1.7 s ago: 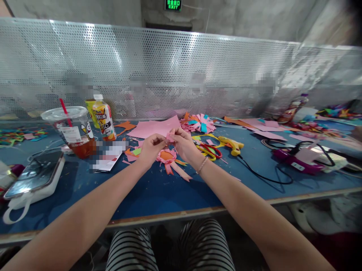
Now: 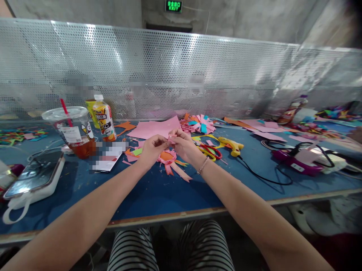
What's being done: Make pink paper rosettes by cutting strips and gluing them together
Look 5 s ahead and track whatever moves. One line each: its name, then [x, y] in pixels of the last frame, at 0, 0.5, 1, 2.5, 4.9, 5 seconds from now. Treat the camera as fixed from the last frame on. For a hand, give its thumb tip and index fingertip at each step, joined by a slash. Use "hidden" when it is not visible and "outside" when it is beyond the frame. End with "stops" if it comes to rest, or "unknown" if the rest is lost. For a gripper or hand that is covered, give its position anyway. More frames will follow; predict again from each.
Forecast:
small pink paper strip: [171, 139] [170, 138] [167, 136] [169, 139] [161, 127] [162, 128]
yellow hot glue gun: [231, 145] [231, 145] [231, 145] [214, 118] hidden [226, 145]
left hand: [172, 143]/[168, 143] [171, 143]/[168, 143] [166, 138]/[162, 140] [170, 143]/[167, 144] [164, 140]/[164, 130] [166, 143]/[166, 130]
right hand: [170, 138]/[174, 138] [170, 137]/[174, 138] [180, 132]/[183, 132] [209, 123]/[215, 124] [205, 139]/[210, 136] [193, 135]/[197, 136]

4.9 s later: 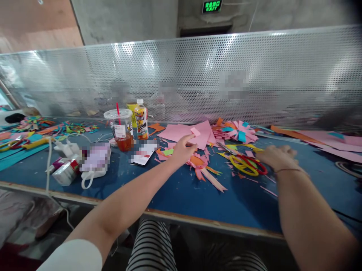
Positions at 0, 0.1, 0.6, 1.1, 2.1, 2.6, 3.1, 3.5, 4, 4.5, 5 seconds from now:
small pink paper strip: [195, 132] [197, 132] [203, 135] [205, 138] [209, 148] [211, 142] hidden hidden hidden hidden hidden
pink paper rosette with orange center: [197, 161] [197, 161] [197, 161] [197, 161] [198, 161] [203, 157] [204, 151] [196, 141] stops
left hand: [197, 145]/[198, 135] [199, 148]/[200, 135] [205, 156]/[206, 139] [204, 156]/[208, 143] [191, 160]/[192, 151] [196, 155]/[197, 144] [205, 155]/[198, 149] [196, 144]/[190, 141] stops
right hand: [245, 149]/[252, 146] [230, 143]/[234, 144] [208, 138]/[209, 139] [205, 140]/[209, 141] [210, 144]/[211, 143] [210, 141]/[211, 141] unknown

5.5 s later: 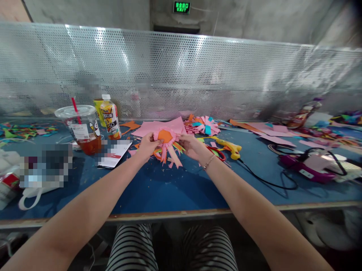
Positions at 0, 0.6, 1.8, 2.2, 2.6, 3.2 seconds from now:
left hand: [165, 141]/[160, 138] [162, 142]/[160, 133] [157, 140]/[162, 142] [158, 140]/[162, 143] [160, 140]/[163, 140] [164, 134]/[159, 130]
right hand: [177, 139]/[174, 135] [174, 141]/[169, 141] [175, 144]/[166, 142] [174, 145]/[166, 142] [176, 143]/[168, 141] [177, 133]/[178, 129]

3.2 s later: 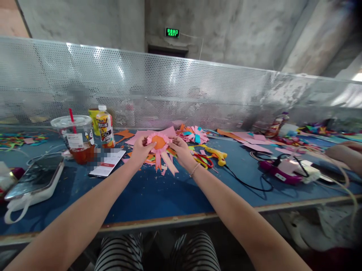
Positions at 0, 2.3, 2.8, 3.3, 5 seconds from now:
pink paper rosette with orange center: [158, 142] [154, 161] stops
left hand: [157, 143]/[152, 139] [174, 162]/[175, 160] [175, 163]/[175, 163] [166, 155]/[163, 161] [139, 148]/[142, 145]
right hand: [168, 142]/[169, 138] [163, 156]/[151, 149] unknown

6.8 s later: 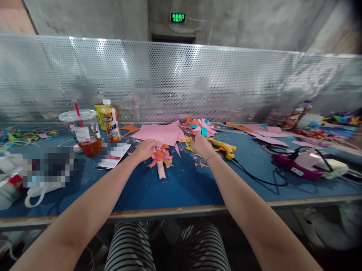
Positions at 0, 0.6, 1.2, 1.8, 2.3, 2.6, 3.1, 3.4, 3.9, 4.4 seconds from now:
scissors with yellow and red handles: [191, 139] [170, 144] [168, 143] [178, 140] [195, 143] [198, 145] [192, 157] stops
pink paper offcut: hidden [198, 149] [198, 149] hidden hidden hidden hidden hidden [192, 135] [190, 136]
right hand: [189, 142]/[193, 136] [172, 146]/[172, 139] [173, 145]/[170, 138] [183, 142]/[179, 134] [192, 144]/[194, 139] [196, 139]/[196, 142] unknown

